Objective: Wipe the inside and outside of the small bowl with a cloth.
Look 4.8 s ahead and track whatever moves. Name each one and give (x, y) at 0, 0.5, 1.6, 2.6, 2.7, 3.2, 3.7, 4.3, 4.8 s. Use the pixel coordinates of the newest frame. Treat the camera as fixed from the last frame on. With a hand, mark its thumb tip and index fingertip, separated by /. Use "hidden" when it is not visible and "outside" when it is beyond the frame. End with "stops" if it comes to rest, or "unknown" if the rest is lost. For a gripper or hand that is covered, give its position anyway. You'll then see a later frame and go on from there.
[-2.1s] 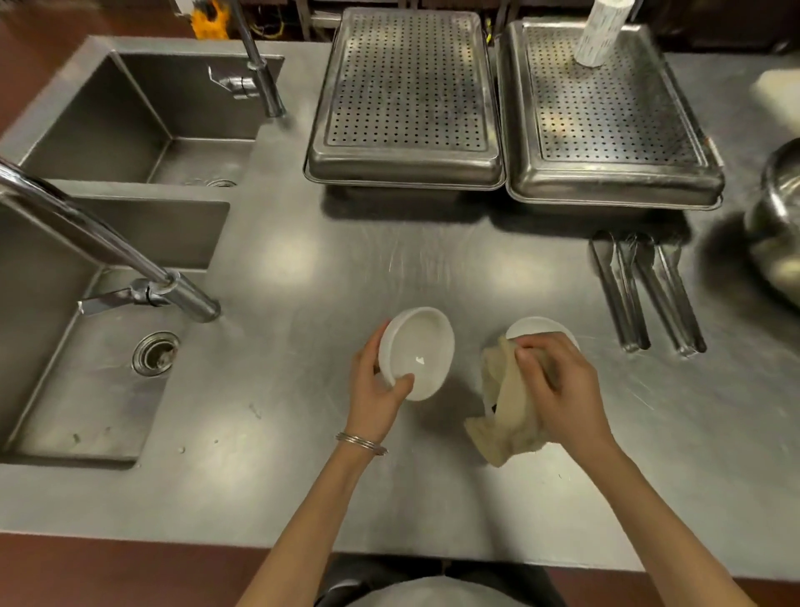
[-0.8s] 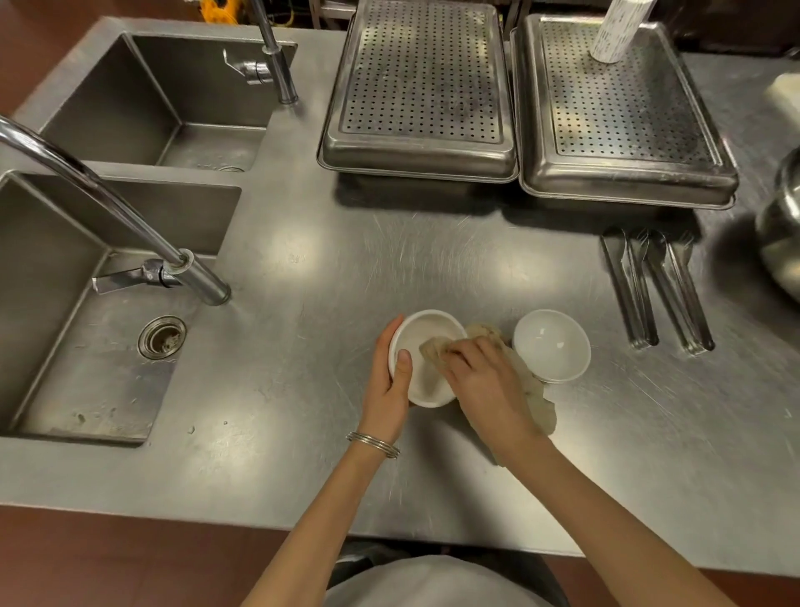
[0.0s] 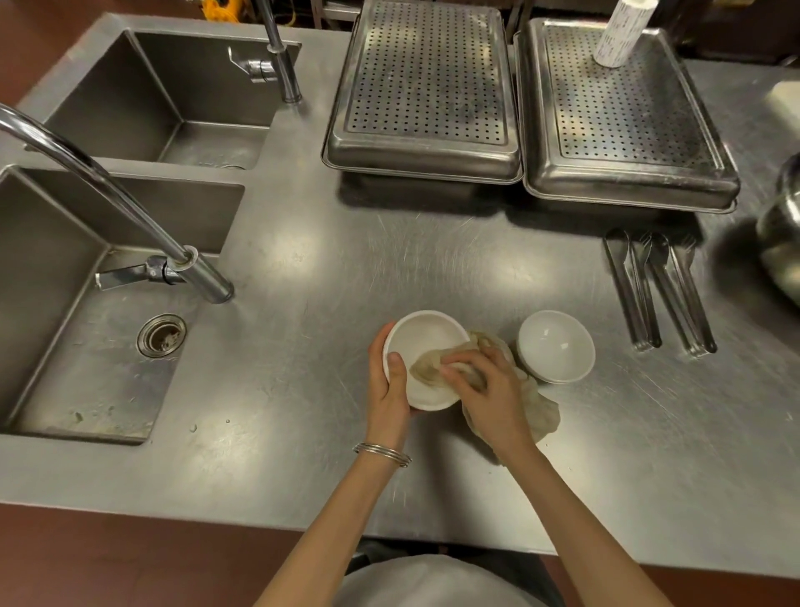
small white bowl: (428, 359) (436, 361) (444, 370) (451, 340) (448, 336) (447, 351) (446, 367) (428, 359) (420, 374)
beige cloth: (506, 390) (499, 404) (499, 408) (479, 401) (483, 402) (482, 404) (486, 410) (483, 405) (471, 394)
left hand: (399, 340)/(401, 320) (405, 338)/(409, 317) (427, 382)/(428, 323) (429, 361)/(437, 294) (444, 371)/(423, 309) (441, 371)/(424, 310) (427, 376)/(448, 313) (420, 371)/(413, 321) (394, 355)/(402, 333)
right hand: (441, 369)/(444, 358) (443, 352)/(458, 314) (453, 351)/(458, 324) (467, 321)/(484, 312) (467, 325)/(482, 322) (462, 328)/(476, 318) (458, 339)/(478, 327) (455, 352)/(493, 329) (445, 387)/(442, 359)

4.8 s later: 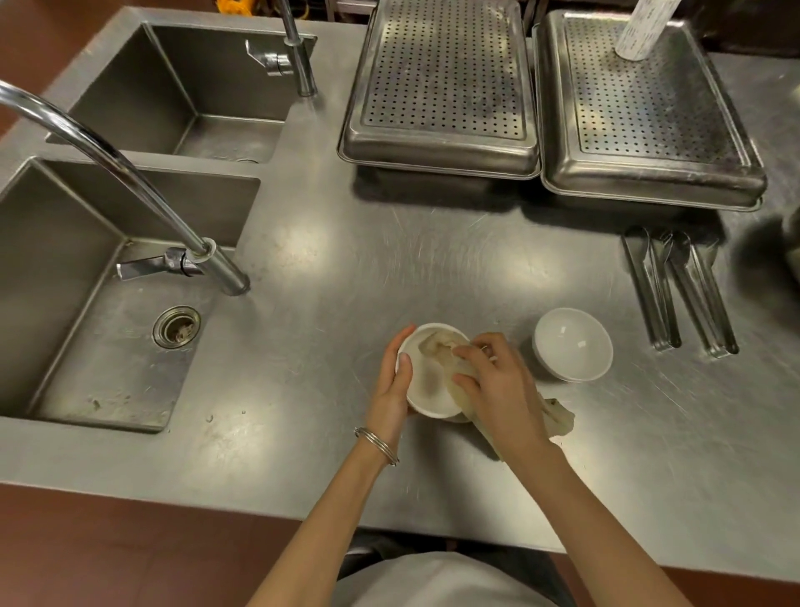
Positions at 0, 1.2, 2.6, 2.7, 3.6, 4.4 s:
small white bowl: (436, 369) (453, 369) (418, 374) (414, 372) (444, 359) (459, 368)
beige cloth: (488, 390) (486, 398) (489, 415) (489, 415) (484, 387) (485, 400)
left hand: (411, 350)/(419, 328) (424, 337)/(440, 322) (398, 349)/(393, 330) (399, 354)/(386, 331) (446, 359)/(449, 354) (454, 377)/(455, 349)
right hand: (461, 382)/(458, 355) (466, 351)/(462, 340) (475, 392)/(479, 366) (470, 402)/(475, 365) (474, 370)/(476, 333) (480, 353)/(486, 325)

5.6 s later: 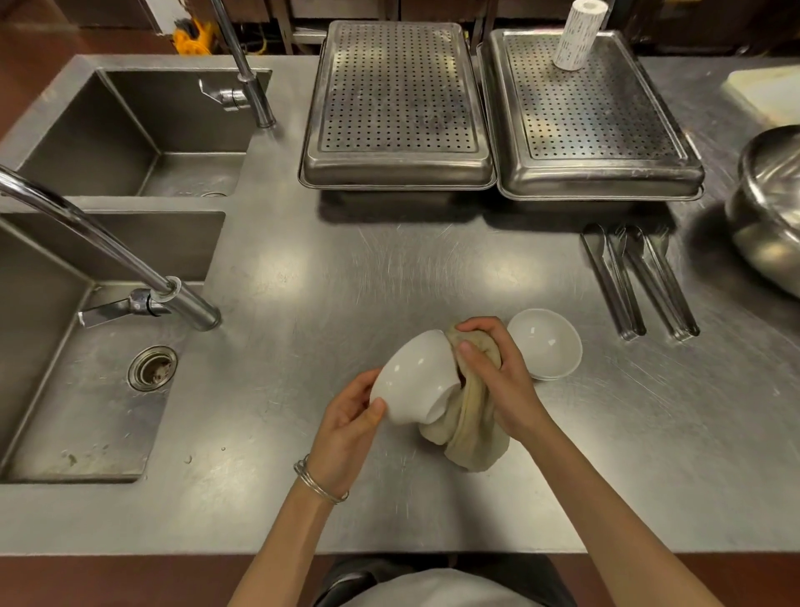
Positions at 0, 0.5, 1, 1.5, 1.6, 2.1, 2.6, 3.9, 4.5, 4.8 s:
small white bowl: (418, 378) (420, 380) (421, 375) (431, 355) (436, 360) (437, 383) (434, 373) (416, 346) (422, 341) (420, 353)
beige cloth: (472, 407) (478, 405) (466, 395) (483, 384) (485, 388) (490, 391) (478, 393) (452, 402) (462, 395) (455, 399)
left hand: (392, 394)/(399, 367) (423, 372)/(421, 360) (435, 376)/(430, 351) (422, 372)/(424, 341) (426, 383)/(426, 351) (432, 380)/(442, 354) (423, 377)/(428, 349) (398, 331)/(409, 329) (405, 340)/(383, 304) (385, 346)/(382, 324)
right hand: (455, 345)/(456, 332) (450, 341)/(451, 329) (436, 349)/(433, 330) (472, 321)/(470, 306) (481, 319)/(478, 309) (455, 321)/(449, 316) (463, 323)/(453, 303) (454, 381)/(446, 353) (477, 332)/(477, 308) (471, 336)/(466, 312)

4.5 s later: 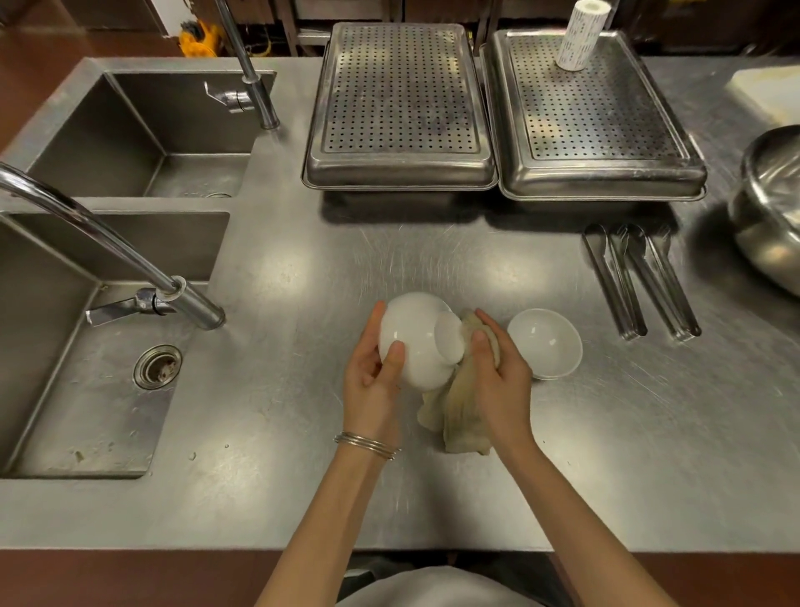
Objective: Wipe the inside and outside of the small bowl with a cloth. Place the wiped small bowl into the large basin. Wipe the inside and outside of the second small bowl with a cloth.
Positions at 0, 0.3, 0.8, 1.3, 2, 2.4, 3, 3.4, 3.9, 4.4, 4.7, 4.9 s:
small white bowl: (420, 340) (419, 353) (425, 369) (429, 362) (533, 343) (743, 309) outside outside (799, 242) outside stops
beige cloth: (461, 394) (454, 399) (480, 396) (480, 409) stops
left hand: (404, 340)/(382, 304) (384, 346)/(381, 324) (395, 349)/(394, 329) (423, 389)/(431, 367) (512, 382)/(503, 300) (705, 333)/(697, 274) outside outside outside (762, 323)/(733, 294) (586, 380)/(557, 349) (509, 415)/(484, 377)
right hand: (475, 332)/(475, 309) (468, 336)/(464, 312) (464, 317)/(449, 304) (475, 330)/(458, 349) (577, 357)/(578, 317) outside outside outside outside outside (699, 380)/(683, 350) (602, 414)/(592, 384)

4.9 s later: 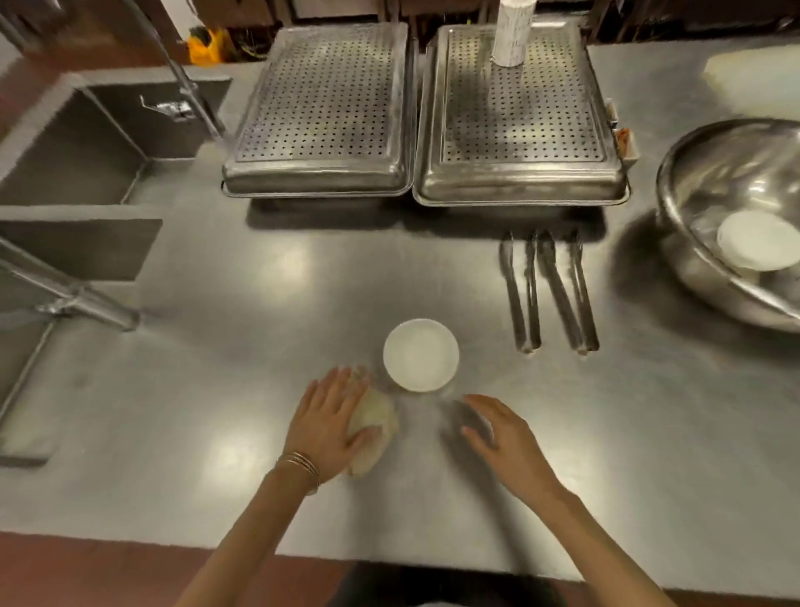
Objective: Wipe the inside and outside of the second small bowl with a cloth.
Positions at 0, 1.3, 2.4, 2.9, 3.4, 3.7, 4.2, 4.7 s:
small white bowl: (421, 354) (242, 389) (332, 402) (323, 418) (322, 428) (320, 425) (332, 438) (336, 400)
beige cloth: (360, 426) (335, 418) (345, 429) (338, 448) (328, 471) (328, 449) (361, 434) (346, 425)
left hand: (372, 426)/(362, 386) (223, 392)/(217, 358) (295, 377)/(311, 363) (286, 393)/(304, 379) (282, 401)/(299, 386) (283, 399)/(299, 386) (302, 402)/(316, 393) (300, 372)/(319, 356)
right hand: (461, 429)/(461, 398) (326, 456)/(324, 412) (318, 440)/(311, 430) (296, 444)/(307, 410) (317, 455)/(300, 418) (316, 449)/(301, 410) (363, 456)/(330, 426) (345, 444)/(321, 406)

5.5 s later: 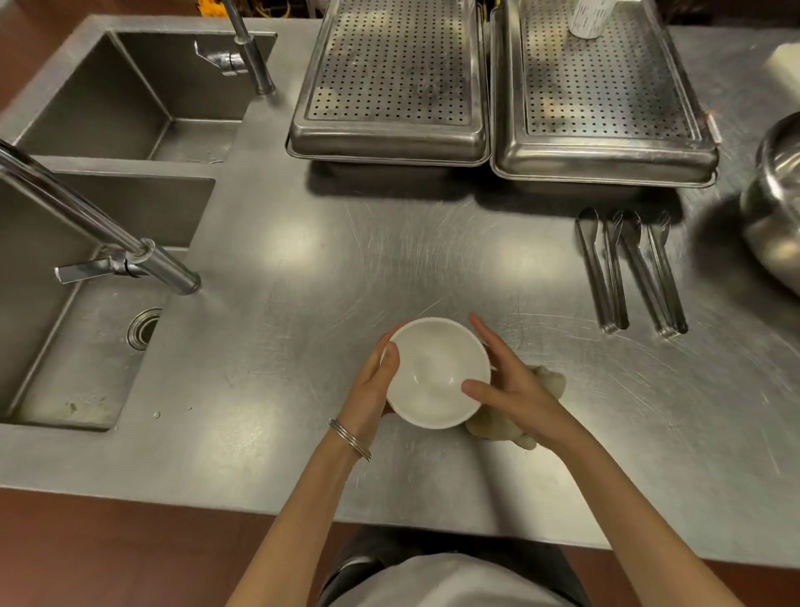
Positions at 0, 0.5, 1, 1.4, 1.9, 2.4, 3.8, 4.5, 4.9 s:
small white bowl: (436, 372) (440, 361) (405, 374) (424, 373) (425, 367) (415, 358) (394, 379) (409, 353) hidden
beige cloth: (514, 411) (514, 411) (494, 387) (442, 375) (446, 376) (457, 378) (493, 382) (486, 390) (477, 389)
left hand: (402, 339)/(413, 321) (446, 407)/(449, 390) (398, 383)/(403, 361) (433, 393)/(432, 380) (434, 380)/(439, 365) (410, 359)/(419, 346) (388, 372)/(392, 356) (387, 346)/(400, 331) unknown
right hand: (456, 388)/(464, 320) (461, 351)/(450, 337) (482, 418)/(471, 376) (419, 379)/(412, 333) (424, 356)/(422, 328) (457, 384)/(443, 337) (493, 387)/(474, 354) (490, 384)/(477, 350) (479, 400)/(454, 359)

